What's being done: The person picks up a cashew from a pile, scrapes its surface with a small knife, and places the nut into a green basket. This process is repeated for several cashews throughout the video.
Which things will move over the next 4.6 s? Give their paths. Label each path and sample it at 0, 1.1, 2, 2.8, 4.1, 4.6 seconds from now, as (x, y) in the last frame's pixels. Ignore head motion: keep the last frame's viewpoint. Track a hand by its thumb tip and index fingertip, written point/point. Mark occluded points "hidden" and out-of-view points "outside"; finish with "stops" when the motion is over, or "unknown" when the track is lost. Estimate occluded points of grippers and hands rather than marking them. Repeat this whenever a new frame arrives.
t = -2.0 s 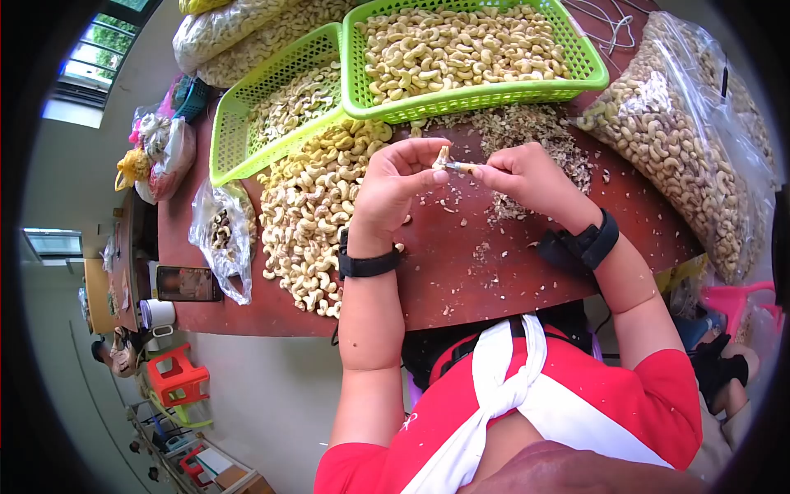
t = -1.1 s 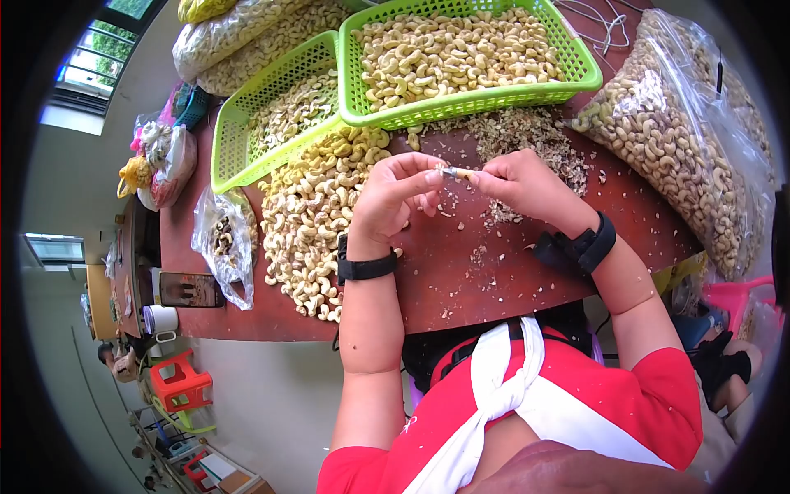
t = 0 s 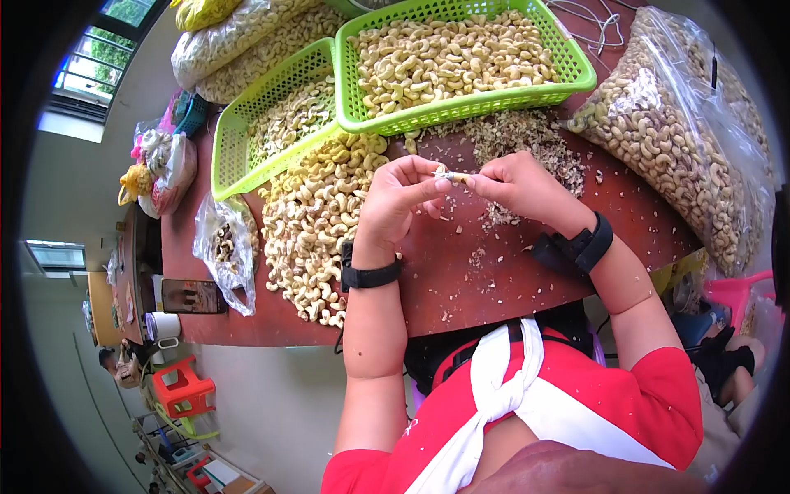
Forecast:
small peeling knife: (459, 178) (461, 175) (464, 165) (462, 161) (460, 166) (462, 169)
cashew nut: (441, 173) (441, 172) (449, 159) (444, 166) (437, 153) (441, 163)
left hand: (442, 183)/(440, 168) (454, 185)/(442, 164) (445, 168)/(448, 158) (445, 175)/(440, 162) (445, 168)/(426, 143) (440, 174)/(421, 146)

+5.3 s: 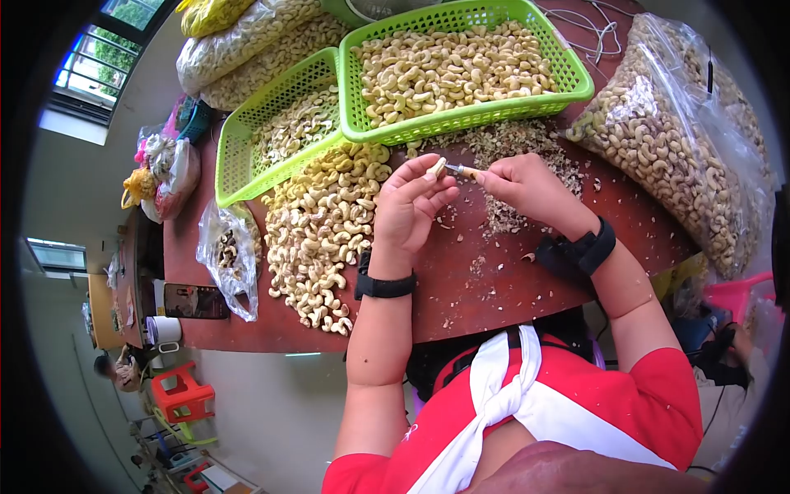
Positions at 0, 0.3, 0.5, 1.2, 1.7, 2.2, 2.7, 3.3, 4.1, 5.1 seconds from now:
small peeling knife: (467, 172) (467, 170) (469, 165) (475, 153) (473, 156) (457, 168) (453, 180) (459, 173) (461, 167) (472, 159)
cashew nut: (436, 167) (441, 165) (442, 166) (307, 56) hidden hidden hidden hidden hidden hidden
left hand: (433, 176)/(434, 161) (437, 175)/(442, 157) (438, 174)/(444, 156) (316, 85)/(268, 65) (414, 158)/(409, 161) (422, 184)/(417, 157) (436, 189)/(430, 155) (417, 165)/(429, 178) (428, 175)/(425, 146) (430, 299)/(432, 289)
right hand: (481, 176)/(502, 194) (480, 176)/(496, 193) (482, 171)/(496, 189) (488, 163)/(510, 179) (483, 161)/(506, 180) (467, 172)/(489, 191) (466, 187)/(484, 197) (471, 180)/(488, 192) (476, 175)/(495, 190) (487, 168)/(508, 182)

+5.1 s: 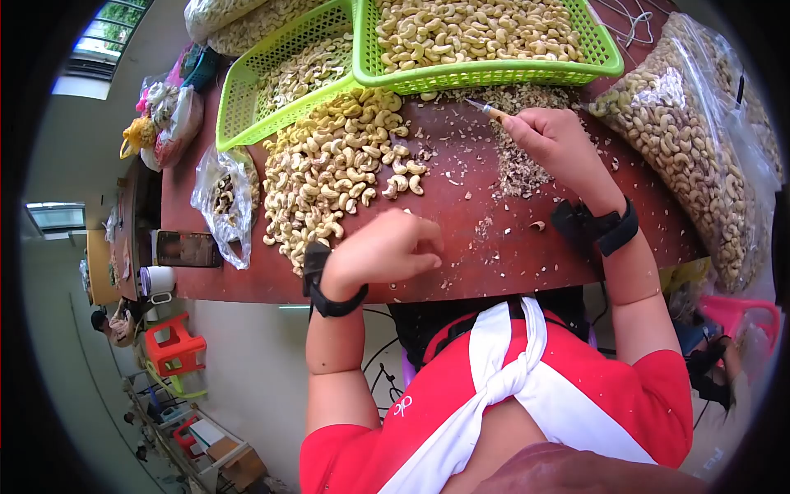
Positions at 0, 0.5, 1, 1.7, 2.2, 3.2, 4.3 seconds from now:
small peeling knife: (491, 112) (481, 120) (485, 118) (496, 95) (494, 95) (464, 115) (462, 120)
left hand: (431, 256)/(434, 246) (408, 144)/(404, 138) (432, 142)/(428, 136) (419, 126)/(406, 114) (428, 120)/(415, 109) (431, 123)/(418, 107) (438, 123)/(429, 103)
right hand: (507, 123)/(527, 142) (497, 130)/(519, 147) (493, 121)/(513, 136) (505, 97)/(517, 116) (504, 97)/(512, 116) (477, 122)/(496, 147) (473, 128)/(480, 149)

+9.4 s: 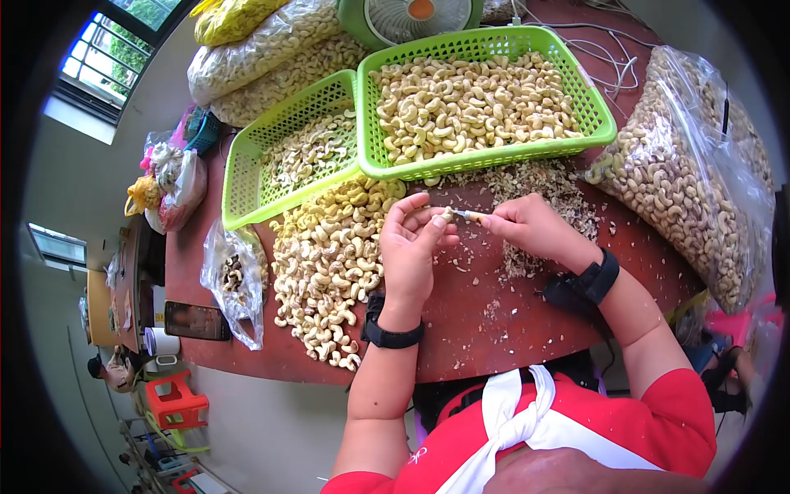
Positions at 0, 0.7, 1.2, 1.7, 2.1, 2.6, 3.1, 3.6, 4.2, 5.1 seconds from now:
small peeling knife: (470, 216) (471, 217) (483, 197) (472, 215) (467, 226) (469, 227) (472, 217) (478, 211) (471, 225) (485, 204)
left hand: (441, 217)/(428, 199) (439, 218)/(429, 203) (434, 217)/(433, 197) (444, 227)/(439, 194) (446, 232)/(442, 196) (449, 236)/(443, 201) (446, 229)/(447, 214) (448, 230)/(443, 200) (451, 229)/(443, 198) (439, 280)/(440, 270)
right hand: (483, 223)/(500, 237) (483, 224)/(503, 235) (496, 204)/(519, 223) (486, 221)/(505, 238) (481, 231)/(498, 246) (481, 233)/(498, 246) (487, 224)/(508, 239) (492, 217)/(515, 236) (485, 231)/(503, 243) (497, 212)/(519, 225)

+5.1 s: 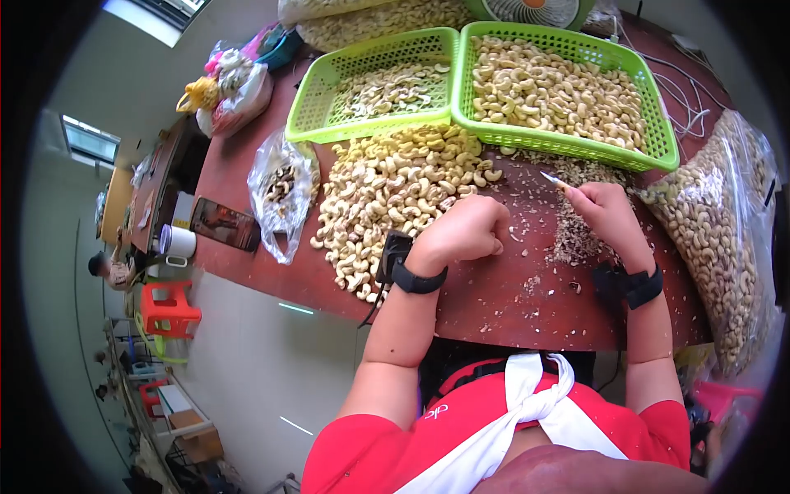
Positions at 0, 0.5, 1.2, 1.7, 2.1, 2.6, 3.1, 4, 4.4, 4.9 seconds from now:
small peeling knife: (558, 183) (558, 180) (558, 180) (555, 187) (549, 192) (547, 196) (550, 191) (548, 199) stops
left hand: (497, 240)/(500, 230) (481, 158)/(479, 153) (493, 169)/(494, 162) (516, 174)/(522, 163) (531, 193)/(536, 162) (535, 199)/(540, 162) (533, 192)/(537, 173) (535, 201)/(541, 176) stops
right hand: (568, 193)/(581, 212) (569, 188)/(582, 208) (567, 187)/(580, 211) (566, 195)/(580, 221) (565, 204)/(578, 224) (560, 205)/(571, 223) (564, 201)/(575, 221) (563, 208)/(575, 228) (561, 208)/(577, 224) (564, 212)/(575, 231)

